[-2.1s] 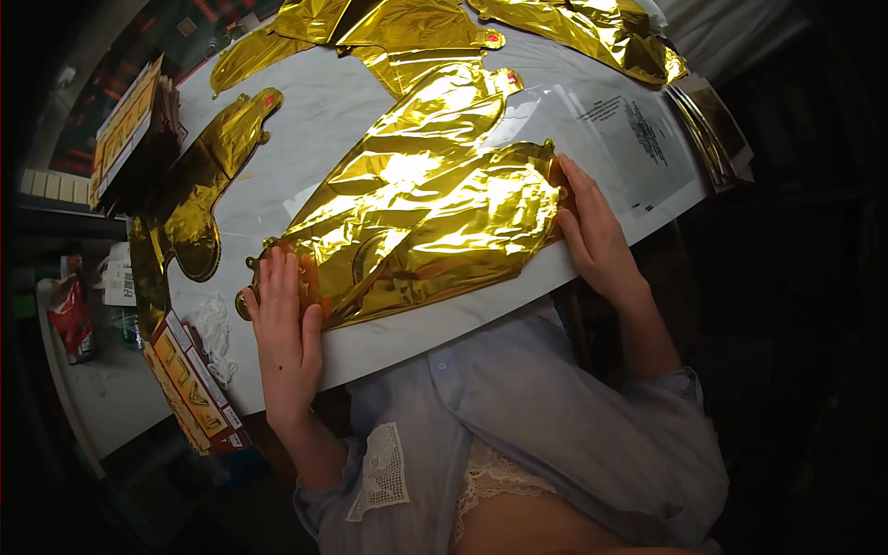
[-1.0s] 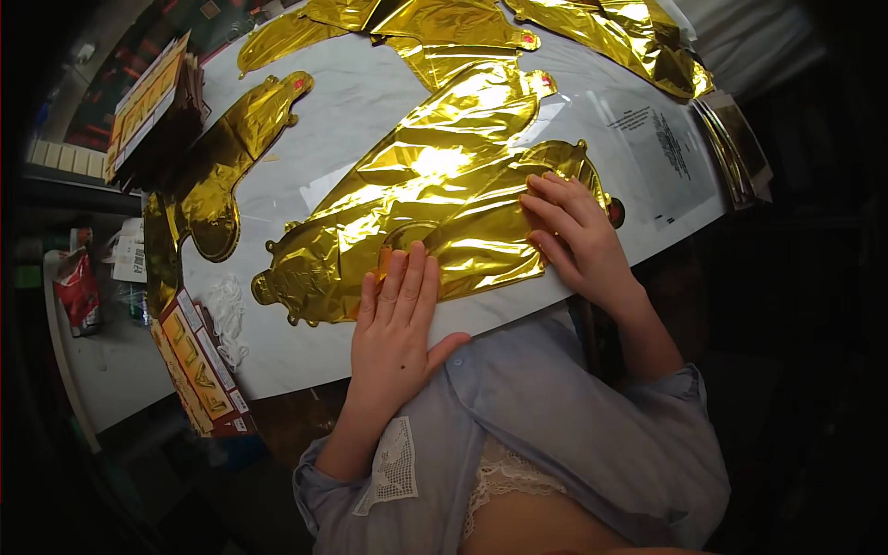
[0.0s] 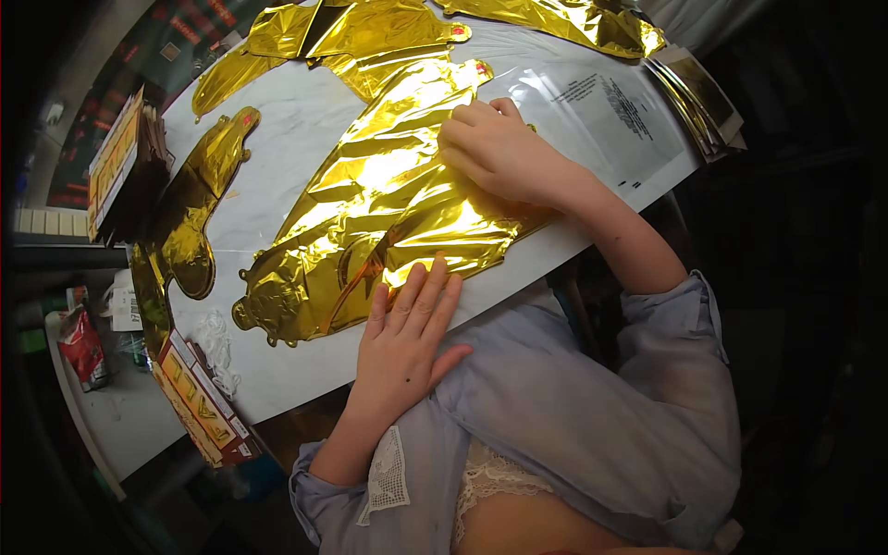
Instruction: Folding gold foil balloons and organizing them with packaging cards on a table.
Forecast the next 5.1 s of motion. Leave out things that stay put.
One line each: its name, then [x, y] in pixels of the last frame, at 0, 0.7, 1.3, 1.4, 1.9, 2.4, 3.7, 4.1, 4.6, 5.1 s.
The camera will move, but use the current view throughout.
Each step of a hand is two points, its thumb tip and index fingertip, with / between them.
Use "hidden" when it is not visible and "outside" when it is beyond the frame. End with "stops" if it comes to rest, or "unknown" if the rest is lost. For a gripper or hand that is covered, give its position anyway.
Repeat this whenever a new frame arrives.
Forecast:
left hand: [465, 352]/[452, 278] [485, 353]/[466, 270] [484, 344]/[462, 262] [481, 339]/[463, 259] [414, 283]/[406, 217] [324, 275]/[304, 222] [431, 323]/[414, 255] [433, 319]/[415, 255] [437, 321]/[416, 253] [390, 318]/[400, 263]
right hand: [446, 157]/[450, 151] [417, 169]/[423, 160] [489, 103]/[484, 100] [515, 117]/[507, 112] [520, 149]/[517, 140] [510, 147]/[509, 139] [465, 208]/[445, 181] [449, 345]/[427, 257] [526, 205]/[521, 144] [496, 267]/[481, 245]

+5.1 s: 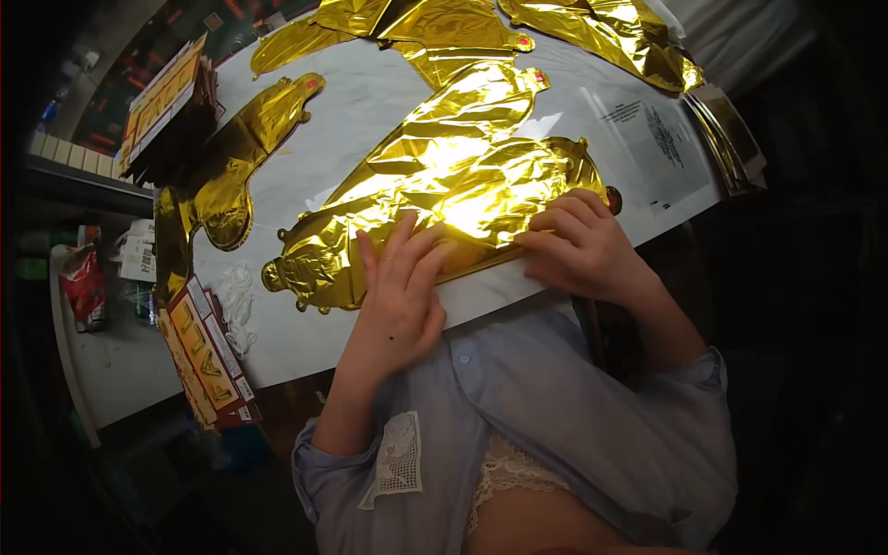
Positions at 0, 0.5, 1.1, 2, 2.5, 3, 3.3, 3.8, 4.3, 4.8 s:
stacked gold foil letter balloons: [437, 208] [444, 204] [432, 234] [426, 240] [429, 227] [434, 225] [434, 223] [435, 225] [433, 227] [417, 247]
left hand: [426, 296]/[449, 242] [391, 259]/[412, 217] [407, 325]/[396, 258] [287, 318]/[269, 277] [387, 332]/[392, 283] [460, 294]/[468, 238] [453, 292]/[461, 239] [458, 295]/[463, 243] [459, 292]/[457, 233] [442, 285]/[436, 219]
right hand: [534, 263]/[527, 238] [532, 227]/[528, 220] [518, 280]/[515, 263] [578, 255]/[571, 239] [570, 266]/[565, 247] [573, 222]/[567, 184] [569, 233]/[563, 193] [547, 232]/[541, 190] [519, 256]/[513, 209] [507, 310]/[511, 237]

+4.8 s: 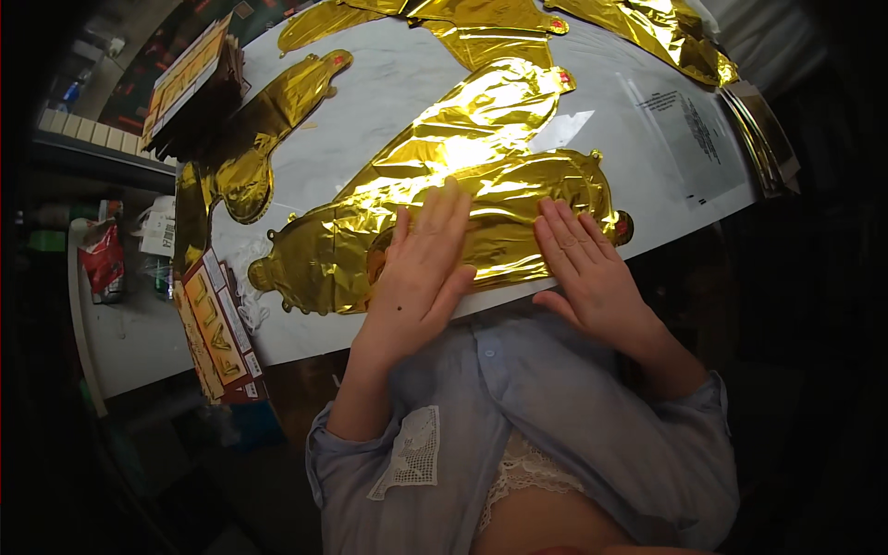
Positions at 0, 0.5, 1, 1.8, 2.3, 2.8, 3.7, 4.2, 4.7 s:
stacked gold foil letter balloons: [441, 226] [434, 225] [442, 220] [440, 219] [433, 219] [438, 220] [438, 218] [445, 218] [452, 206]
left hand: [466, 267]/[462, 197] [366, 305]/[353, 241] [396, 278]/[370, 215] [331, 253]/[314, 203] [304, 279]/[274, 238] [321, 294]/[291, 253] [335, 273]/[307, 233] [338, 259]/[313, 213] [360, 253]/[351, 200]
right hand: [533, 300]/[541, 222] [543, 292]/[543, 216] [461, 116]/[436, 103] [463, 100]/[472, 96] [459, 107]/[464, 103] [451, 115]/[453, 110] [450, 117]/[453, 108] [448, 117]/[448, 112] [450, 108]/[438, 93]

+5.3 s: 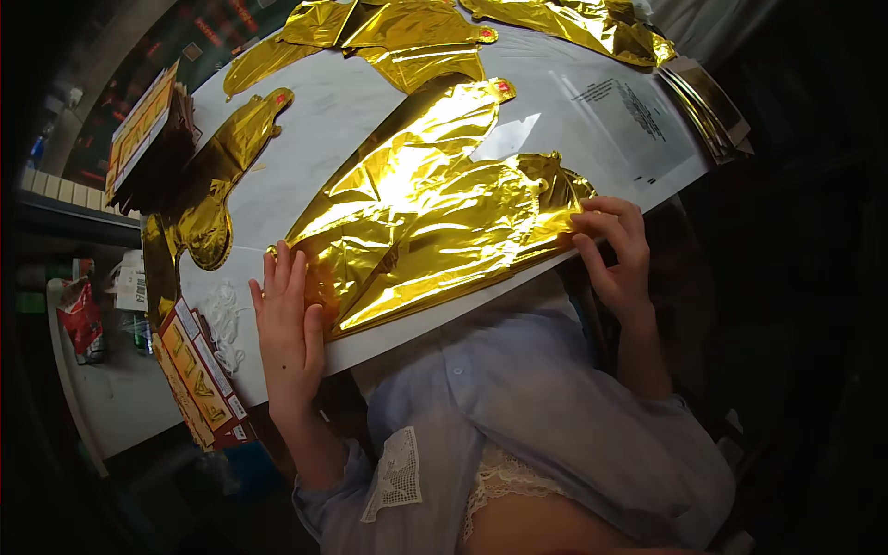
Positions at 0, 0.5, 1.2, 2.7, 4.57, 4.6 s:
stacked gold foil letter balloons: [420, 228] [408, 242] [406, 242] [405, 240] [415, 232] [414, 232]
left hand: [311, 304]/[301, 254] [259, 323]/[245, 274] [287, 314]/[265, 267] [289, 350]/[282, 323] [379, 303]/[368, 247] [379, 303]/[368, 247]
right hand: [574, 239]/[578, 218] [565, 241]/[562, 226] [558, 236]/[553, 204] [563, 243]/[560, 215] [444, 336]/[441, 256] [459, 327]/[460, 248]

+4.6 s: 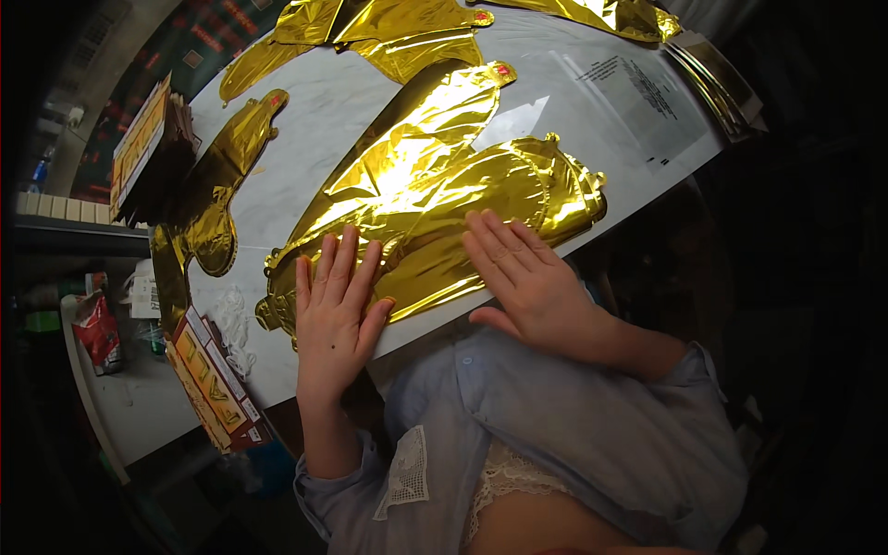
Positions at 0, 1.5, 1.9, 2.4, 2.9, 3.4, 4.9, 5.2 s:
stacked gold foil letter balloons: [418, 225] [406, 248] [405, 251] [410, 245] stops
left hand: [386, 299]/[372, 242] [396, 293]/[379, 239] [394, 294]/[373, 243] [420, 279]/[381, 211] [409, 272]/[375, 208] [410, 271]/[375, 209] [386, 266]/[358, 206] [336, 266]/[302, 219]
right hand: [468, 321]/[465, 239] [455, 235]/[427, 196] [454, 275]/[408, 208] [449, 281]/[405, 206] [478, 217]/[442, 166] [452, 273]/[417, 206] [451, 250]/[425, 173] unknown

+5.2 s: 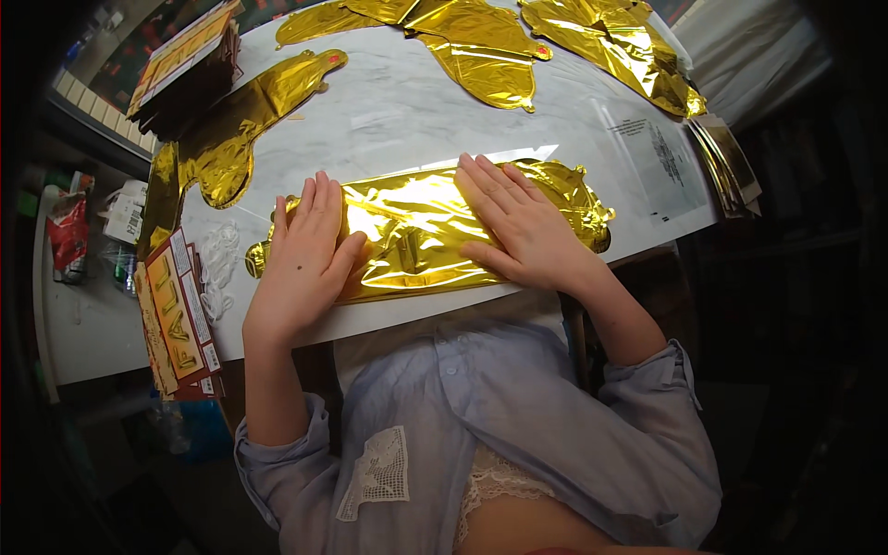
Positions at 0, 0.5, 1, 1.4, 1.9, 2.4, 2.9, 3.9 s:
left hand: [347, 233]/[327, 178] [383, 264]/[390, 209] [383, 264]/[387, 207] [374, 260]/[374, 202] [422, 273]/[419, 204] [420, 256]/[411, 190] stops

